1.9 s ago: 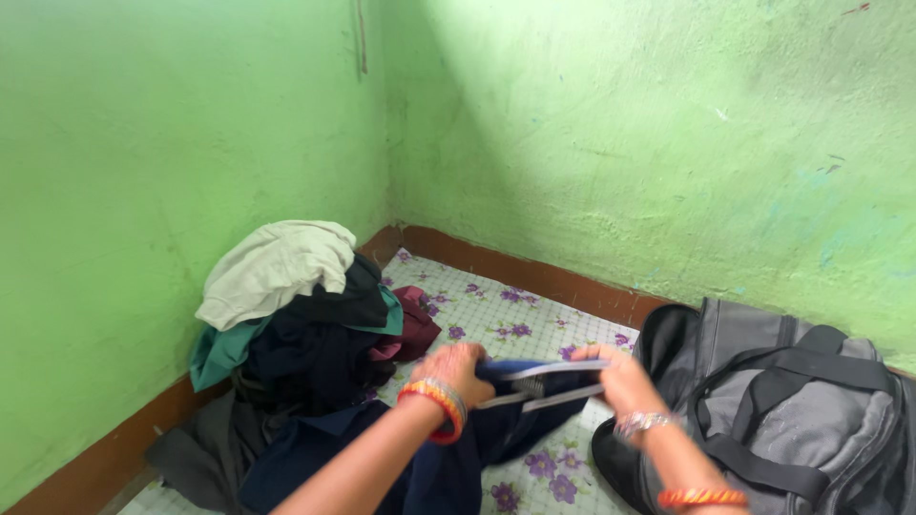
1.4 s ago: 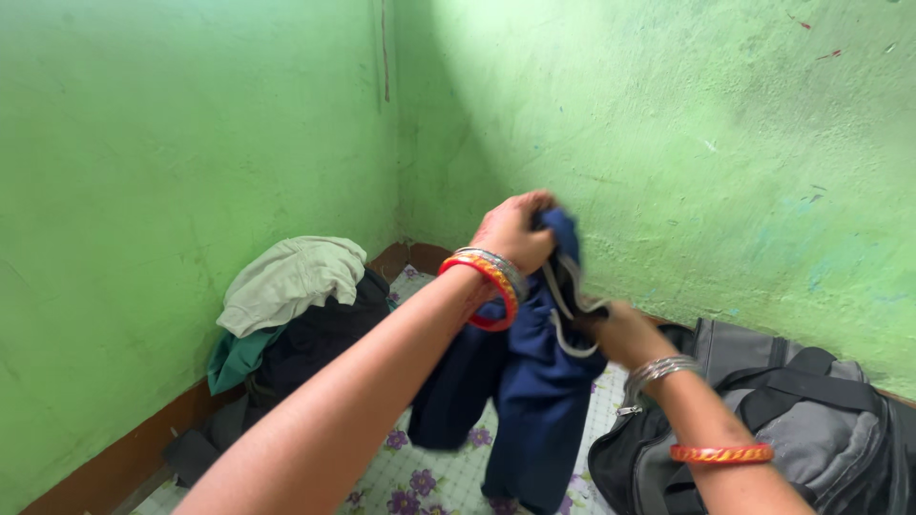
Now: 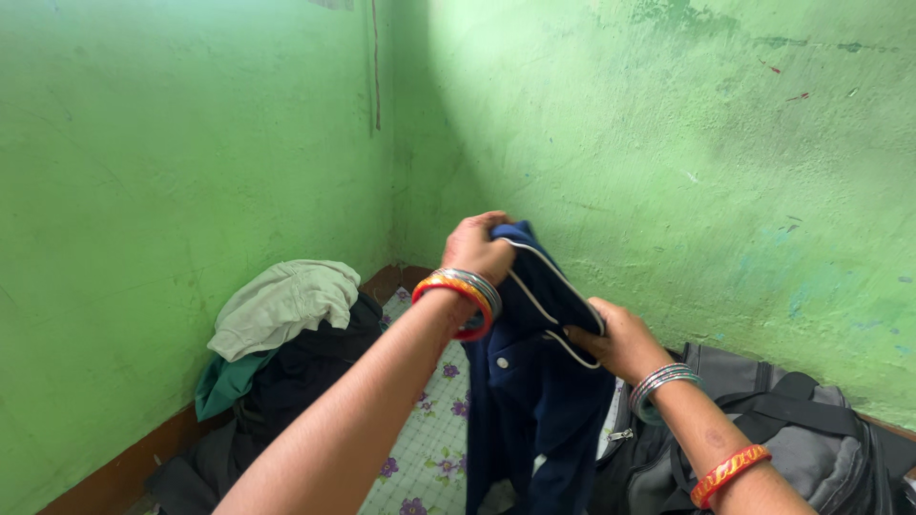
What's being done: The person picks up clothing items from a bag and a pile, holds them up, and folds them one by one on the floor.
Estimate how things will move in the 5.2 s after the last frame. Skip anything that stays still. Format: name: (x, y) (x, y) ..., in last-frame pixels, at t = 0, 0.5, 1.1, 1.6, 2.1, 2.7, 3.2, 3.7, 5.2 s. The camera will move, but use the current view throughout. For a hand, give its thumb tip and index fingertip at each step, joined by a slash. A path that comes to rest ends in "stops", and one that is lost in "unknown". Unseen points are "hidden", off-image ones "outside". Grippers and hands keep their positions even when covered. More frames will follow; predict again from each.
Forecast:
navy buttoned shirt with white piping: (537, 379) (536, 423) (485, 463) (498, 508) (501, 514) outside (490, 513) (492, 508) outside
left hand: (502, 241)/(507, 225) (520, 310)/(514, 296) (468, 366)/(449, 339) (501, 452)/(506, 451) (504, 464)/(506, 464) (501, 441)/(495, 452) (477, 419)/(477, 423) (482, 405)/(482, 416) (506, 465)/(500, 469)
right hand: (572, 329)/(577, 323) (580, 367)/(571, 337) (523, 454)/(524, 439) (525, 455)/(531, 449) (525, 456)/(525, 454) (508, 456)/(521, 450) (520, 477)/(522, 454) (523, 471)/(521, 453) (522, 469)/(524, 455)

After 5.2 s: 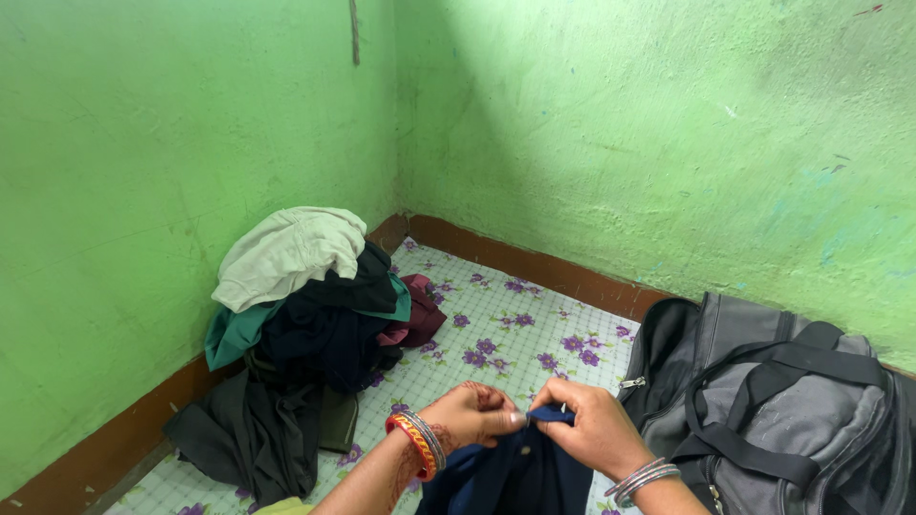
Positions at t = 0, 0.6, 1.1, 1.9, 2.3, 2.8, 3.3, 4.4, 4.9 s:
navy buttoned shirt with white piping: (515, 472) (523, 474) (524, 469) (520, 474) (519, 476) (514, 469) (516, 445) (548, 444) (520, 446)
left hand: (521, 418)/(515, 422) (510, 394)/(505, 409) (511, 378)/(507, 393) (517, 446)/(495, 427) (521, 443)/(518, 429) (512, 409)/(507, 415) (484, 373)/(479, 366) (530, 474)/(511, 451) (514, 361)/(524, 350)
right hand: (539, 423)/(541, 409) (531, 422)/(541, 414) (537, 434)/(538, 396) (542, 442)/(539, 421) (548, 455)/(547, 445) (527, 427)/(537, 410) (612, 391)/(603, 380) (543, 359)/(540, 352) (530, 378)/(531, 362)

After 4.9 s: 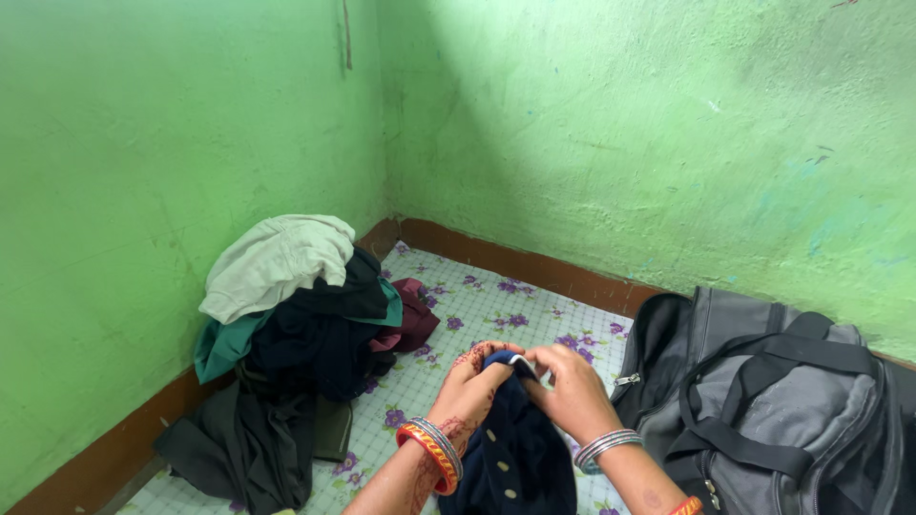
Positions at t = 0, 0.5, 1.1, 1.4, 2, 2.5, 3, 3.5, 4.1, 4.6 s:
navy buttoned shirt with white piping: (518, 451) (520, 434) (522, 427) (529, 406) (518, 411) (523, 413) (528, 418) (532, 422) (533, 425) (522, 424)
left hand: (510, 366)/(519, 354) (494, 364)/(494, 362) (499, 336)/(494, 340) (489, 364)/(486, 338) (473, 355)/(472, 327) (498, 379)/(484, 354) (503, 386)/(485, 354) (531, 385)/(519, 366) (528, 388)/(507, 357) (515, 377)/(520, 364)
right hand: (526, 382)/(527, 366) (533, 397)/(536, 365) (541, 399)/(554, 377) (563, 344)/(546, 331) (543, 357)/(529, 346) (547, 360)/(536, 354) (544, 359)/(535, 352) (554, 355)/(547, 345) (566, 356)/(565, 347) (539, 387)/(545, 361)

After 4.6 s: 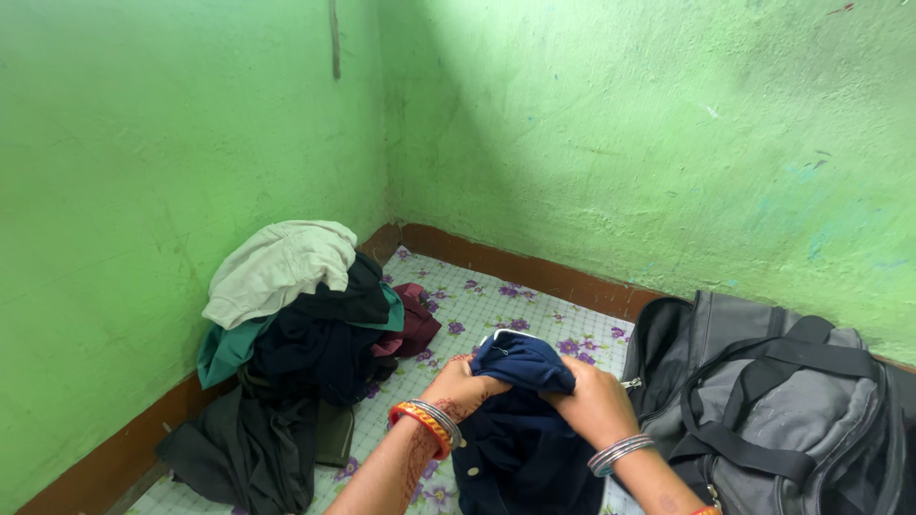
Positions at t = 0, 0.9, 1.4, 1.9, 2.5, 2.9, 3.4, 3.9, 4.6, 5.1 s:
left hand: (515, 382)/(521, 369) (488, 393)/(483, 363) (502, 403)/(491, 370) (522, 401)/(521, 376) (505, 370)/(502, 348) (490, 381)/(479, 363) (485, 398)/(476, 372) (520, 411)/(516, 392) (485, 411)/(474, 372) (498, 407)/(481, 372)
right hand: (540, 391)/(546, 365) (537, 377)/(533, 362) (548, 379)/(547, 359) (543, 382)/(547, 353) (523, 397)/(529, 375) (513, 387)/(508, 360) (516, 392)/(514, 376) (546, 379)/(539, 353) (524, 398)/(529, 384) (530, 396)/(532, 391)

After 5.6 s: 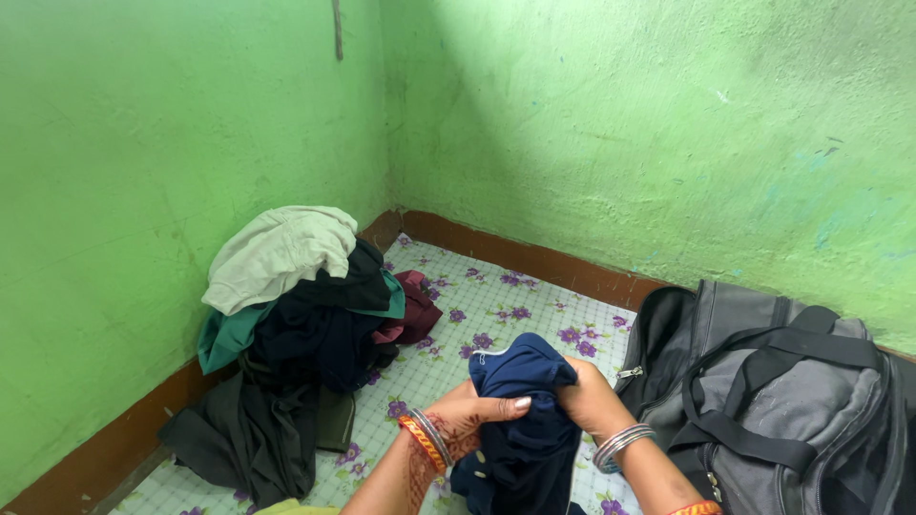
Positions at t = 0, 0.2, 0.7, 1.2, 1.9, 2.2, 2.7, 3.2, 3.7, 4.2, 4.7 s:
navy buttoned shirt with white piping: (522, 429) (525, 427) (509, 427) (490, 405) (502, 425) (497, 412) (507, 420) (511, 402) (512, 435) (531, 385) (526, 406)
left hand: (524, 407)/(537, 382) (525, 394)/(544, 382) (514, 386)/(526, 387) (433, 342)/(454, 354) (489, 356)/(499, 359) (469, 379)/(467, 378) (518, 374)/(521, 357) (483, 299)/(510, 319) (452, 487)/(440, 483) (511, 305)/(515, 302) (512, 355)/(495, 325)
right hand: (543, 384)/(530, 367) (539, 388)/(520, 360) (544, 357)/(535, 379) (672, 310)/(661, 309) (537, 405)/(531, 382) (606, 324)/(594, 318) (535, 329)/(522, 300) (537, 466)/(539, 455) (584, 325)/(569, 329) (579, 280)/(568, 269) (580, 304)/(570, 306)

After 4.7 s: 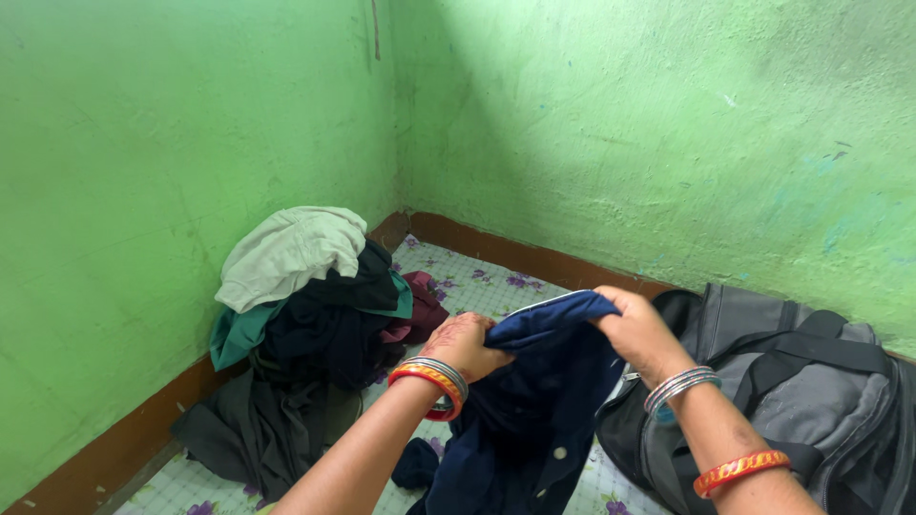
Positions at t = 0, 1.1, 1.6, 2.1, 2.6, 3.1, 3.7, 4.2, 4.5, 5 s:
navy buttoned shirt with white piping: (530, 408) (532, 417) (524, 420) (519, 428) (515, 429) (504, 434) (516, 435) (521, 435) (507, 438) (516, 441)
left hand: (516, 357)/(499, 327) (522, 376)/(504, 332) (535, 367)/(528, 336) (532, 372)/(534, 355) (518, 376)/(524, 360) (483, 343)/(471, 339) (498, 382)/(487, 348) (497, 382)/(485, 348) (513, 364)/(509, 353) (479, 383)/(477, 355)
right hand: (584, 308)/(574, 309) (583, 327)/(573, 309) (545, 368)/(544, 321) (549, 367)/(548, 345) (544, 373)/(549, 348) (518, 390)/(511, 369) (556, 357)/(548, 339) (555, 367)/(544, 349) (524, 390)/(519, 368) (533, 382)/(520, 362)

